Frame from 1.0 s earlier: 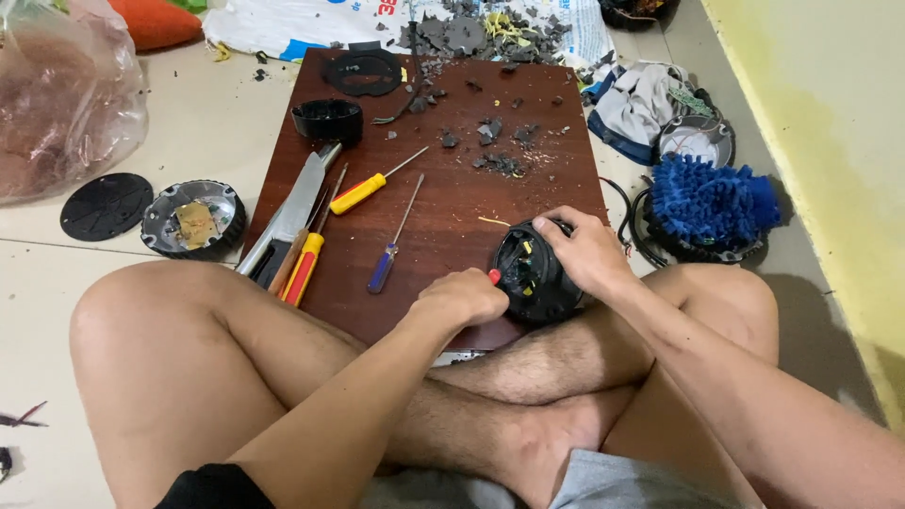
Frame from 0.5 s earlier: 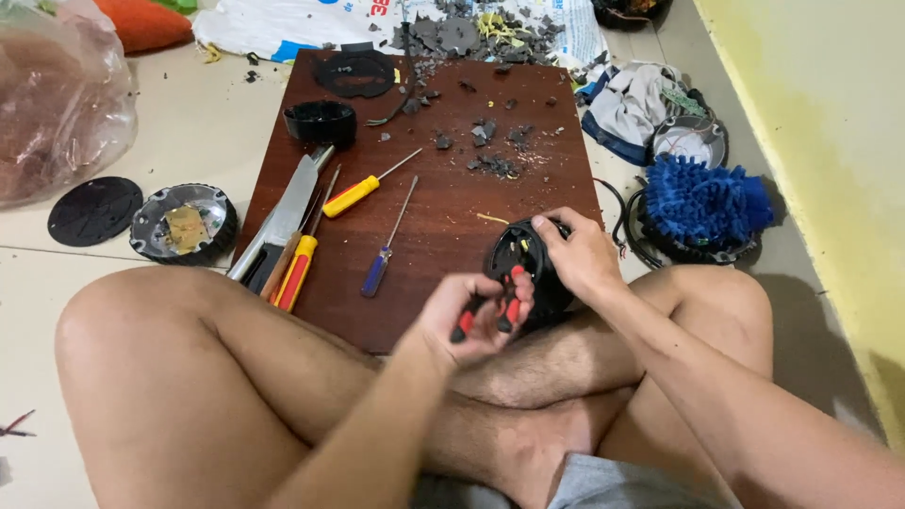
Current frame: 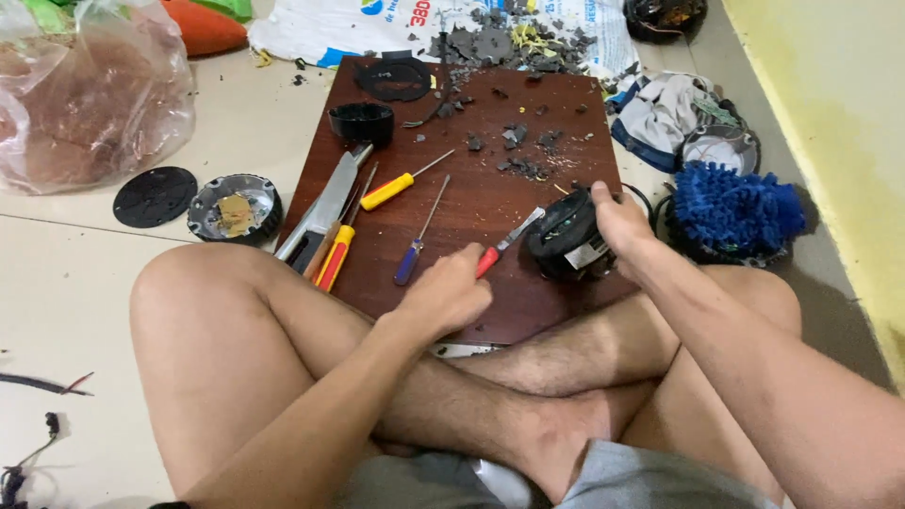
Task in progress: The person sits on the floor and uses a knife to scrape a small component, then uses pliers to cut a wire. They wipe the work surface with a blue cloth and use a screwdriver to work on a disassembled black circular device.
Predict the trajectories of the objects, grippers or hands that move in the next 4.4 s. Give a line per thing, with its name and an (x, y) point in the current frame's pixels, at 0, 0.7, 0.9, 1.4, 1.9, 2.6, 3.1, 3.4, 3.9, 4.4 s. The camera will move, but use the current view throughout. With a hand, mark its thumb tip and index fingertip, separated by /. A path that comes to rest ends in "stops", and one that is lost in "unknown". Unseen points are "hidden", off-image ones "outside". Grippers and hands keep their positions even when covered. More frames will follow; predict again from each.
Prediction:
red and black handled pliers: (493, 253) (481, 286) (417, 249) (443, 272) (429, 265) (458, 269) stops
left hand: (480, 288)/(485, 262) (450, 306)/(457, 283) (434, 266)/(431, 259) (480, 289)/(466, 281) (456, 290)/(447, 283) (477, 293)/(475, 289) (477, 299)/(477, 299) (474, 302)/(477, 301) (473, 304)/(476, 303) (479, 291)/(478, 285)
right hand: (595, 181)/(608, 195) (558, 260)/(556, 272) (535, 259)/(540, 277) (470, 268)/(475, 285) (493, 282)/(499, 280) (488, 297)/(486, 286) (483, 301)/(483, 288) (483, 303)/(484, 294) (484, 301)/(482, 297) (497, 287)/(495, 280)

